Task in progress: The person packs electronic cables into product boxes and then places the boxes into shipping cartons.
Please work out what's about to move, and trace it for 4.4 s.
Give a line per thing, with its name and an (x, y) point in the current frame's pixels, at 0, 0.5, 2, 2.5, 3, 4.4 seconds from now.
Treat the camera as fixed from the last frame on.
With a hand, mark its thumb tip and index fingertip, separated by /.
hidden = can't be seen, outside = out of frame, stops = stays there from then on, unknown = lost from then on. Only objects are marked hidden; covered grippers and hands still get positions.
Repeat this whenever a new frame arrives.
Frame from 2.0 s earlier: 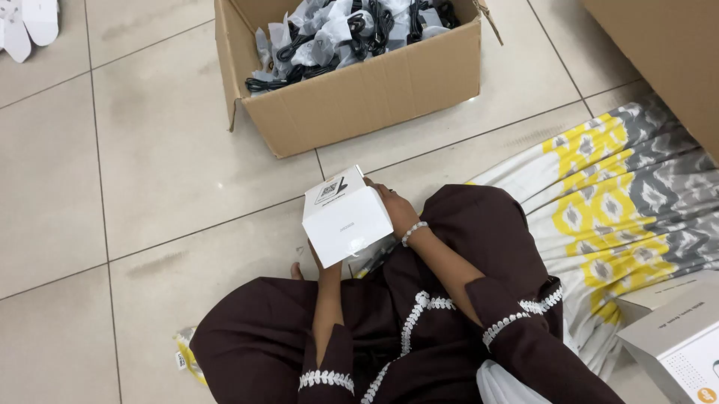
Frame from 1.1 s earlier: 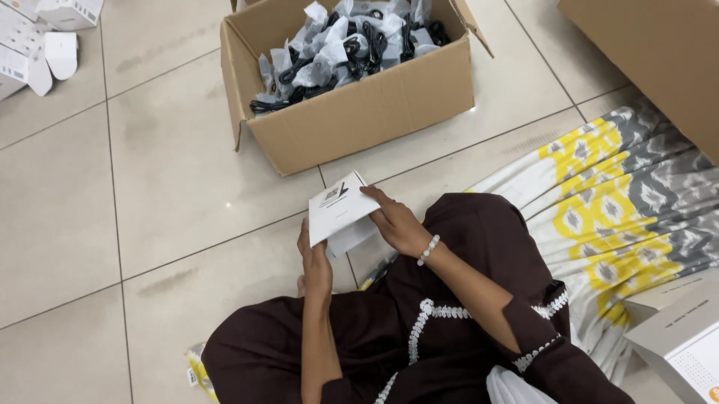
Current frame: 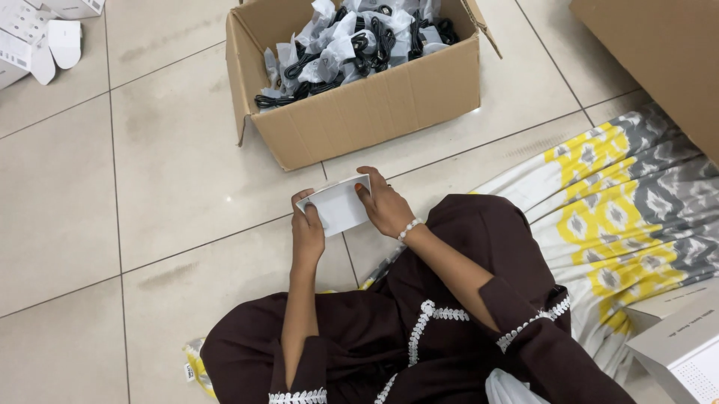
white product box: (337, 204) (335, 199) outside hidden hidden hidden
white product box: (685, 355) (685, 355) (685, 355) (685, 355) (607, 250) (362, 243)
left hand: (308, 203)/(313, 193) (309, 208)/(306, 185) (301, 328)/(277, 315) (594, 262)/(600, 246) (636, 281)/(611, 239) (352, 254)/(348, 205)
right hand: (359, 190)/(364, 172) (364, 190)/(361, 168) (267, 369)/(240, 343) (717, 305)/outside outside (408, 224)/(399, 192)

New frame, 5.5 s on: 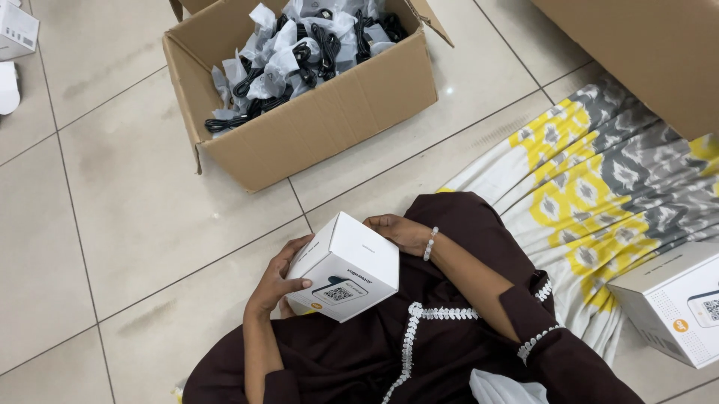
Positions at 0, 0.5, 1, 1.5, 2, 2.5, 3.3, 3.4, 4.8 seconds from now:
white product box: (343, 267) (345, 266) (344, 236) (350, 224) (336, 243) (335, 239) (340, 241) (340, 242) (349, 240)
left hand: (307, 292)/(313, 238) (313, 285)/(316, 237) (329, 255)/(309, 222) (361, 260)/(342, 200) (352, 275)/(330, 220) (347, 280)/(305, 224) (351, 285)/(306, 228) (349, 285)/(301, 225) (359, 281)/(329, 210)
right hand: (363, 234)/(356, 237) (377, 218)/(374, 228) (384, 206)/(383, 204) (396, 204)/(396, 202) (367, 219)/(371, 212) (371, 209)/(366, 216) (360, 220)/(358, 224) (362, 214)/(360, 221) (368, 218)/(372, 214)

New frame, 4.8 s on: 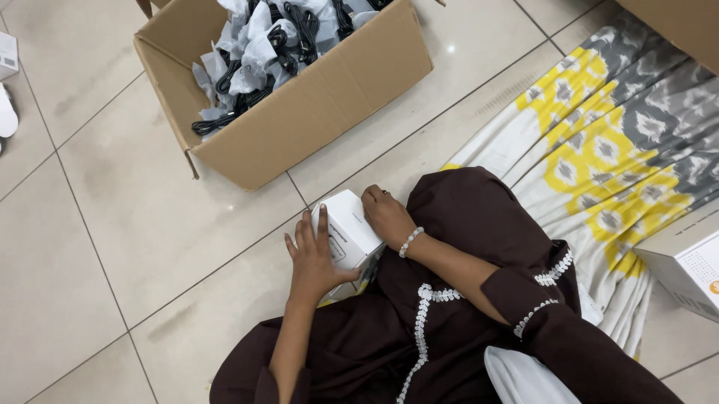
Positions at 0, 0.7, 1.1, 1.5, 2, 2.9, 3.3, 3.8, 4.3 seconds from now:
white product box: (344, 236) (342, 239) (345, 241) (335, 253) (337, 242) (335, 239) (332, 241) (305, 238) (287, 243)
left hand: (361, 275)/(320, 207) (358, 284)/(331, 209) (357, 289)/(323, 214) (359, 293)/(314, 244) (392, 270)/(341, 227) (313, 270)/(325, 259) (310, 272)/(322, 253) (177, 304)/(182, 289) (298, 271)/(268, 253)
right hand: (364, 208)/(367, 204) (357, 228)/(372, 198) (353, 238)/(369, 201) (348, 257)/(356, 217) (354, 258)/(353, 215) (347, 249)/(356, 204) (349, 247)/(354, 201) (372, 237)/(369, 197) (352, 237)/(330, 218)

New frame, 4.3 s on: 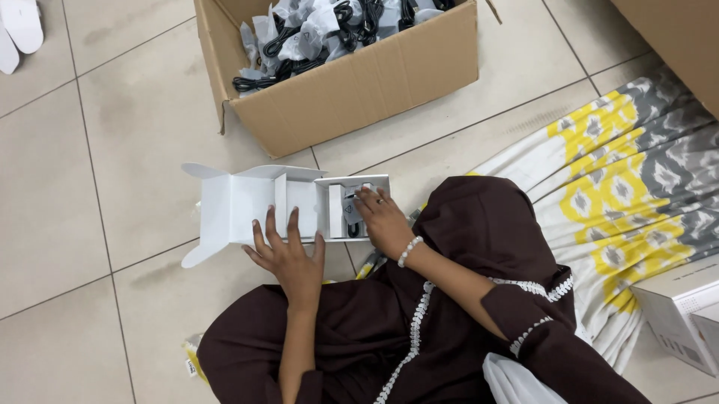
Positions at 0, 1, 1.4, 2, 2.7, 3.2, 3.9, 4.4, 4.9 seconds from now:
white product box: (312, 209) (311, 213) (312, 212) (308, 211) (322, 204) (322, 201) (342, 218) (352, 222) (349, 217)
plastic-wrapped power adapter: (354, 206) (314, 41) hidden hidden hidden hidden hidden hidden hidden
left hand: (320, 237)/(296, 213) (323, 241)/(283, 237) (327, 243)/(286, 237) (329, 242)/(288, 236) (346, 240)/(301, 232) (341, 238)/(307, 213) (338, 230)/(312, 215) (362, 274)/(300, 235) (348, 254)/(328, 223)
right hand: (373, 218)/(357, 194) (343, 135)/(339, 110) (359, 220)/(360, 220) (350, 223)/(350, 222) (353, 151)/(345, 139) (364, 197)/(348, 166) (379, 205)/(366, 175) (405, 252)/(378, 167) (396, 229)/(371, 206)

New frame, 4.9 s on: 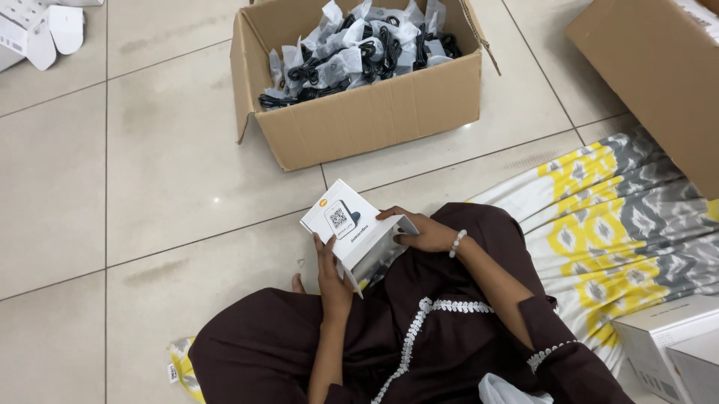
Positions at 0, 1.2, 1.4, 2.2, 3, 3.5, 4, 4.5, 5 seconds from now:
white product box: (354, 230) (352, 225) (350, 226) (349, 220) (348, 222) (338, 215) (341, 218) (335, 231) (356, 244)
left hand: (349, 266)/(334, 234) (344, 249)/(321, 232) (341, 250)/(319, 229) (353, 266)/(325, 229) (350, 253)/(337, 226) (345, 247)/(328, 220) (344, 249)/(333, 222) (306, 224)/(307, 246) (361, 270)/(326, 242)
right hand: (398, 245)/(376, 221) (397, 245)/(379, 218) (395, 243)/(376, 219) (398, 239)/(377, 212) (393, 246)/(372, 217) (388, 232)/(370, 207) (392, 242)/(374, 211) (365, 252)/(355, 198) (377, 271)/(373, 214)

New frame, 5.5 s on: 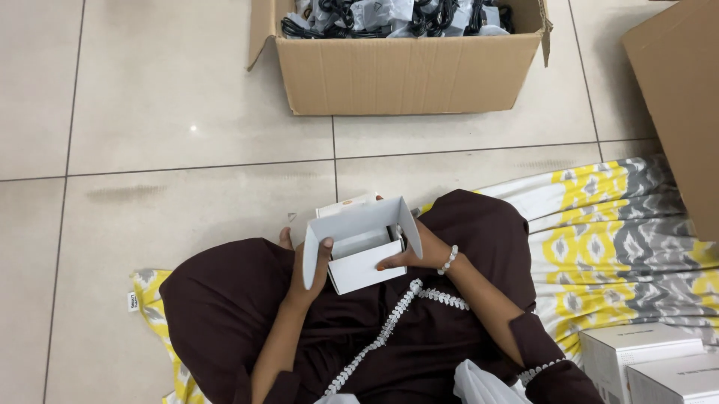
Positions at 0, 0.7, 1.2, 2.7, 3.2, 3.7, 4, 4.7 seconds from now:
white product box: (361, 241) (363, 192) (363, 188) (368, 191) (373, 185) (367, 172) (374, 179) (377, 190)
left hand: (339, 242)/(338, 231) (346, 210)/(337, 186) (352, 213)/(341, 190) (351, 197)/(346, 200) (353, 191)/(344, 210) (353, 180)/(340, 200) (361, 195)/(347, 212) (372, 227)/(374, 208)
right hand: (378, 271)/(381, 196) (365, 234)/(360, 215) (361, 231)/(358, 206) (407, 211)/(414, 177) (398, 208)/(424, 188) (372, 201)/(361, 190) (369, 190)/(365, 178) (439, 215)/(457, 183)

